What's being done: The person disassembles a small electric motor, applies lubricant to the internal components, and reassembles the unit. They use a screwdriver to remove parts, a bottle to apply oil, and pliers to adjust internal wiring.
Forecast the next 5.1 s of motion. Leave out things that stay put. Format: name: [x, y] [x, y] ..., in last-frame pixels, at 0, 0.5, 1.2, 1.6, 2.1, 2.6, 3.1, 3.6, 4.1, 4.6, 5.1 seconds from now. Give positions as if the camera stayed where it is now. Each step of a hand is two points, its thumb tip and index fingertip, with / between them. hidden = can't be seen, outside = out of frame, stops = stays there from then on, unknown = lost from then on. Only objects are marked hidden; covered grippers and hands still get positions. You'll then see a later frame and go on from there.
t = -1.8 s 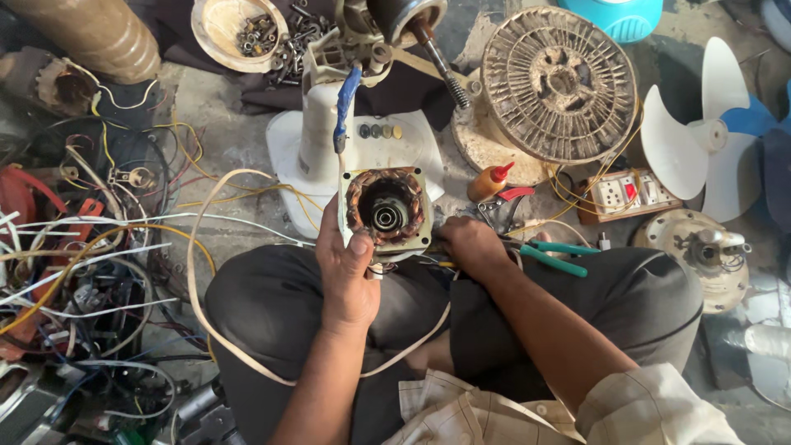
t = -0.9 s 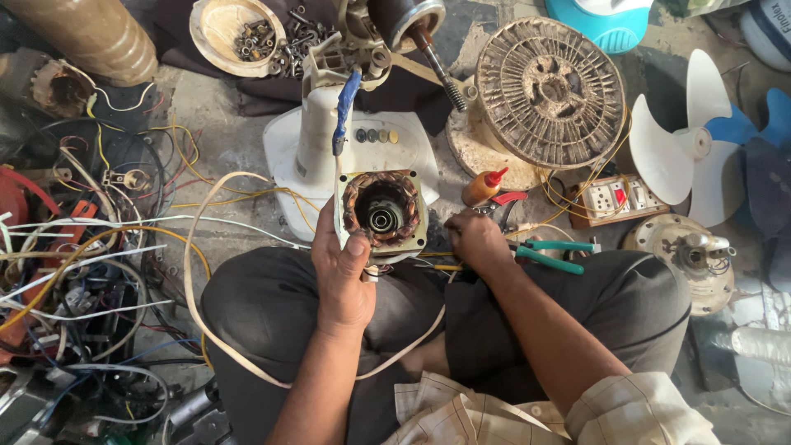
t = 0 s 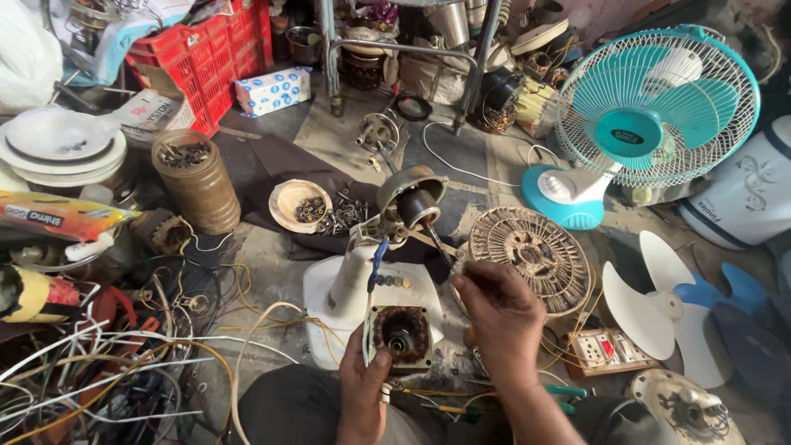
motor stator with copper windings and rear gearbox: [400, 337] [400, 340] [403, 339] [423, 334] [452, 316] [450, 281] [432, 268] [437, 266] [435, 268] stops
metal motor front housing with rotor and shaft: [413, 198] [413, 198] [413, 198] [413, 198] [413, 198] [413, 198] [413, 210] [418, 208] stops
left hand: [384, 350]/[380, 317] [387, 354]/[383, 320] [386, 353]/[385, 322] [401, 327]/[414, 315] [390, 318]/[433, 315] [402, 190]/[385, 168] [409, 182]/[412, 182] stops
right hand: [459, 283]/[467, 267] [435, 254]/[444, 245] [438, 265]/[463, 236] [443, 399]/[459, 305] [475, 341]/[461, 277] [474, 304]/[454, 258] [462, 277]/[442, 246] [463, 278]/[443, 253] [465, 279]/[442, 254] [463, 281]/[440, 255] [463, 290]/[438, 259]

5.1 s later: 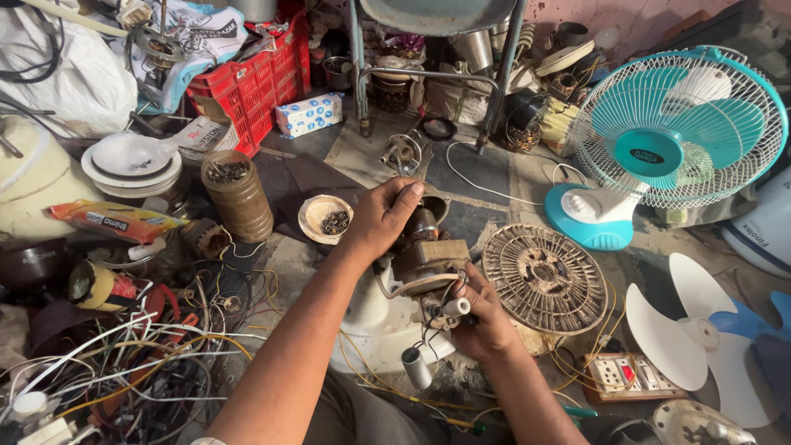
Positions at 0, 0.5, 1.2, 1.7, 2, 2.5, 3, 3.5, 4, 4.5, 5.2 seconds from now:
motor stator with copper windings and rear gearbox: [435, 272] [433, 270] [431, 264] [427, 264] [401, 267] [384, 259] [358, 252] [361, 252] [352, 244] [341, 234] [351, 232]
metal motor front housing with rotor and shaft: [424, 216] [421, 216] [422, 214] [422, 213] [410, 209] [410, 209] [410, 209] [402, 205] [408, 208] [408, 210] [411, 202]
left hand: [419, 188]/[421, 190] [418, 189]/[421, 188] [416, 188]/[422, 192] [415, 187]/[423, 194] [370, 177]/[382, 170] [413, 320]/[345, 246] [384, 283]/[321, 248] [382, 286]/[323, 244] [371, 279]/[315, 229] [354, 271]/[306, 216] [366, 268]/[310, 213]
right hand: [460, 289]/[442, 260] [460, 286]/[442, 256] [461, 283]/[442, 262] [450, 278]/[437, 253] [413, 278]/[419, 262] [414, 270]/[412, 254] [427, 258]/[438, 218] [415, 237]/[390, 192] [411, 235]/[393, 193] [408, 238]/[410, 167] [414, 218]/[413, 168]

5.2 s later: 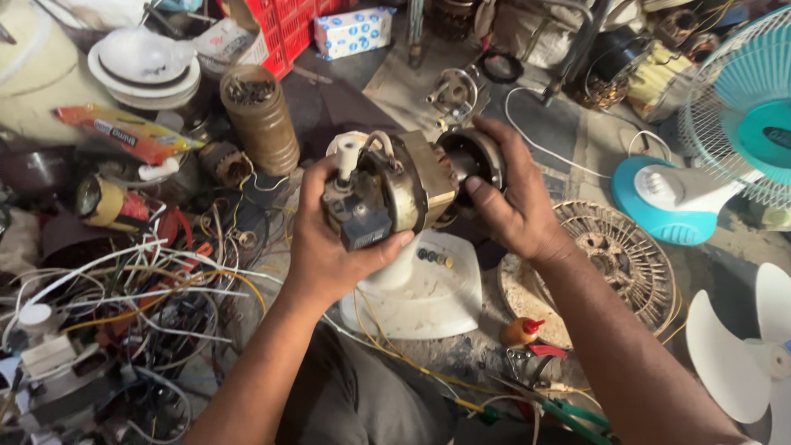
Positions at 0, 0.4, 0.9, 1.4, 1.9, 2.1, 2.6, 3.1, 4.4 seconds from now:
motor stator with copper windings and rear gearbox: [393, 192] [386, 190] [388, 198] [391, 192] [387, 196] [388, 194] [399, 193] [414, 188] [444, 175]
metal motor front housing with rotor and shaft: [470, 164] [468, 164] [469, 166] [470, 170] [466, 167] [468, 167] [469, 168] [475, 171] [490, 166]
left hand: [405, 238]/[347, 161] [400, 237]/[345, 162] [401, 243]/[349, 168] [403, 242]/[348, 166] [402, 245]/[350, 168] [404, 242]/[352, 163] [409, 241]/[358, 163] [427, 237]/[374, 168] [454, 221]/[405, 155]
right hand: [473, 186]/[480, 121] [470, 187]/[477, 121] [476, 187]/[483, 124] [475, 193]/[484, 128] [474, 184]/[482, 125] [474, 184]/[482, 126] [475, 189]/[482, 128] [496, 219]/[503, 160] [481, 217]/[499, 158]

